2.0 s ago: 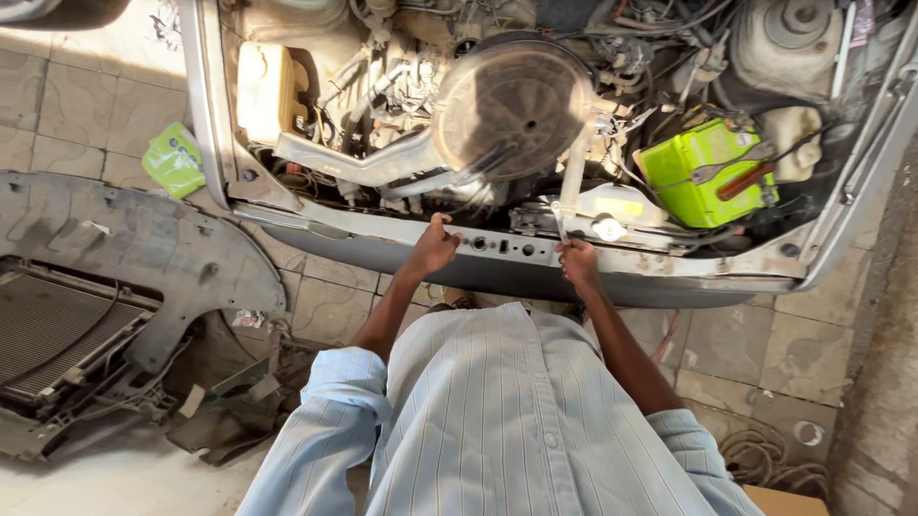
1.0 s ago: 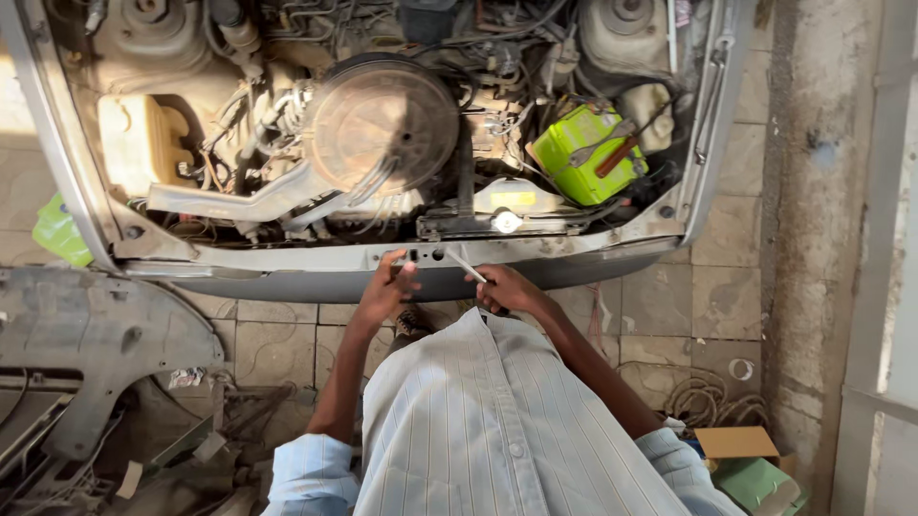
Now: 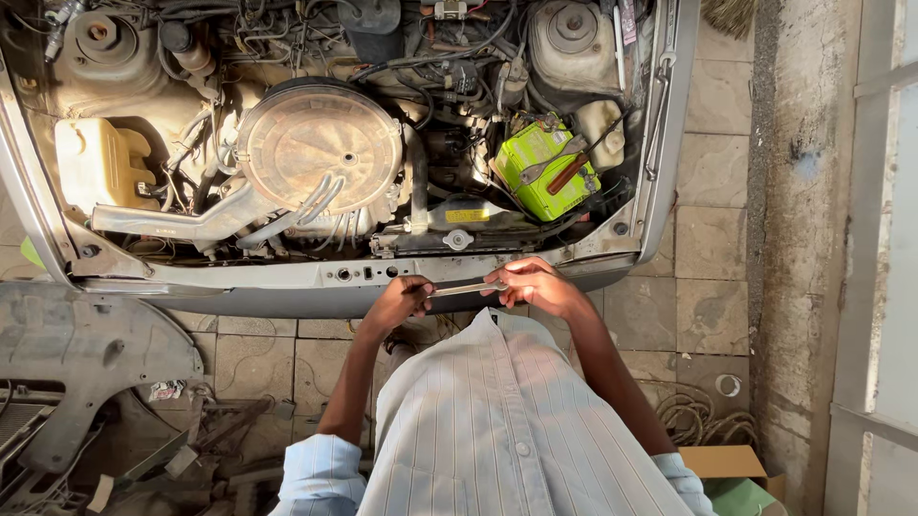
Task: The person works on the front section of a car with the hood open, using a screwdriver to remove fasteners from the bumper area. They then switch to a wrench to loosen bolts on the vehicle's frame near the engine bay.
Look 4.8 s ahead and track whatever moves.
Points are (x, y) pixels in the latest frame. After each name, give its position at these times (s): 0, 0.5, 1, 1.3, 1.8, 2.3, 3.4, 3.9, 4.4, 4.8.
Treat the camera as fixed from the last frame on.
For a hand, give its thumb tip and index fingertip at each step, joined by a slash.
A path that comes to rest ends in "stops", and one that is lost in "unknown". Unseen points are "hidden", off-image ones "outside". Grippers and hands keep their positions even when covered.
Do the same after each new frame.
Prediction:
silver combination wrench: (462, 290) (405, 312) (373, 279) (385, 248) (393, 245) (374, 257) (386, 247) (386, 246) (401, 247) (612, 282)
left hand: (432, 285)/(436, 294) (407, 327)/(405, 336) (412, 318)/(415, 297) (373, 349)/(363, 328) (321, 395)/(310, 384) (318, 391)/(308, 380) (310, 404)/(304, 394) (312, 403)/(305, 395) (329, 371)/(325, 364) (529, 229)/(524, 213)
right hand: (503, 273)/(489, 280) (466, 276)/(452, 280) (410, 283)/(405, 289) (425, 252)/(421, 263) (430, 254)/(427, 266) (403, 265)/(403, 270) (426, 258)/(420, 270) (423, 257)/(416, 267) (436, 252)/(429, 250) (593, 300)/(587, 298)

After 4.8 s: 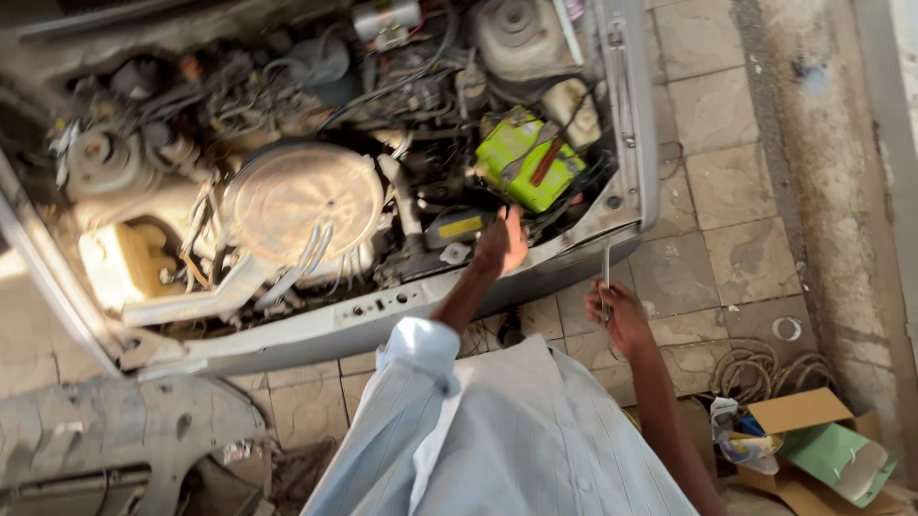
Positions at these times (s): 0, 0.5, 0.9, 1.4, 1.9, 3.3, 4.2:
silver combination wrench: (607, 274) (640, 277) (571, 190) (547, 161) (535, 185) stops
orange-handled screwdriver: (558, 142) (557, 137) (481, 195) (386, 325) (392, 309) (418, 267) (428, 225)
left hand: (523, 230)/(516, 215) (544, 170)/(538, 145) (475, 238)/(463, 229) (407, 359)/(397, 358) (411, 335)/(410, 345) (438, 271)/(447, 267) (451, 227)/(435, 216)
right hand: (602, 289)/(596, 287) (638, 296)/(629, 290) (562, 202)/(573, 183) (521, 201)/(549, 168) (456, 278)/(452, 252) (413, 296)/(415, 271) (422, 220)/(425, 213)

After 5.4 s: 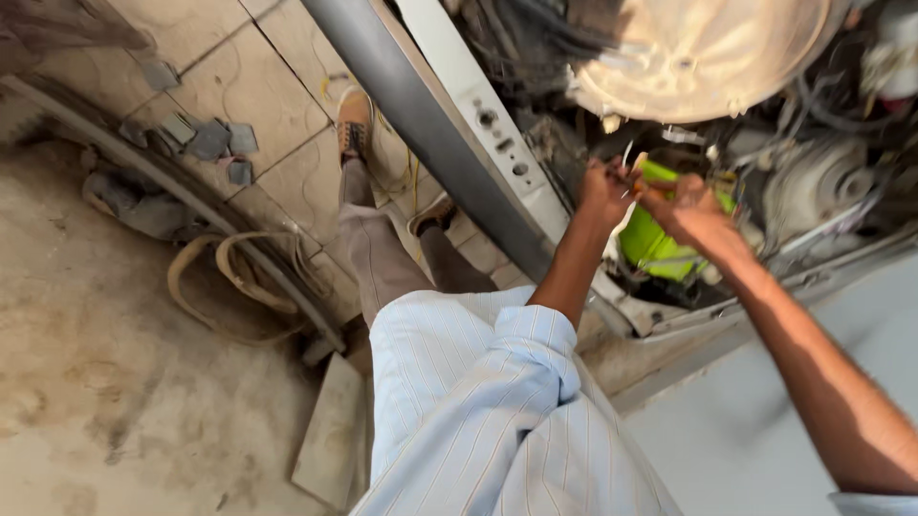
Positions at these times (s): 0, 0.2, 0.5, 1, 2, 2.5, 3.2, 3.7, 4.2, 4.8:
orange-handled screwdriver: (633, 179) (621, 184) (624, 192) (627, 187) (619, 177) (633, 195) (635, 210) (633, 209) (626, 217) (552, 281)
left hand: (596, 160)/(614, 166) (593, 167)/(597, 171) (601, 167)/(602, 169) (588, 141)/(593, 152) (590, 165)/(588, 170) (611, 169)/(609, 175) (608, 176)/(610, 180) (601, 189)/(600, 193) (603, 190)/(605, 194) (561, 227)/(568, 226)
right hand: (643, 197)/(649, 195) (632, 195)/(642, 179) (642, 218)/(629, 181) (646, 177)/(635, 192) (617, 171)/(622, 172) (627, 193)/(632, 188) (650, 204)/(639, 209) (645, 210)/(650, 204) (628, 232)/(633, 205) (565, 303)/(554, 306)

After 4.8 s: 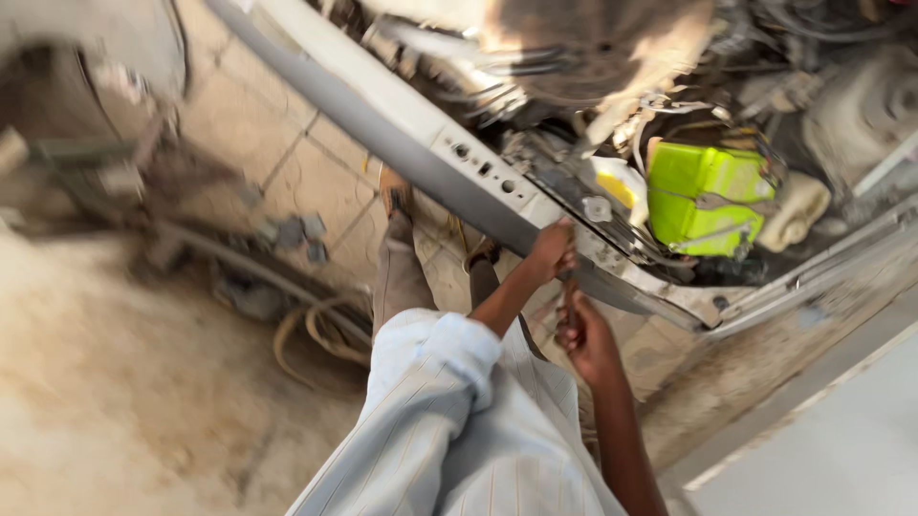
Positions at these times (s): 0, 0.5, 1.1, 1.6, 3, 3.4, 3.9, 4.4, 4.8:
orange-handled screwdriver: (569, 281) (556, 303) (542, 241) (512, 214) (535, 245) (572, 220) (572, 214) (575, 195) hidden
left hand: (569, 231)/(575, 229) (545, 230)/(554, 249) (540, 174)/(549, 194) (525, 154)/(527, 172) (549, 182)/(552, 200) (570, 202)/(570, 207) (566, 194)/(567, 193) (567, 170)/(573, 178) (589, 163)/(589, 172)
right hand: (580, 296)/(572, 302) (574, 322)/(561, 321) (561, 270)/(533, 265) (517, 249)/(493, 242) (553, 278)/(536, 269) (578, 255)/(579, 242) (581, 248)/(592, 230) (599, 211)/(605, 198) (616, 177)/(623, 179)

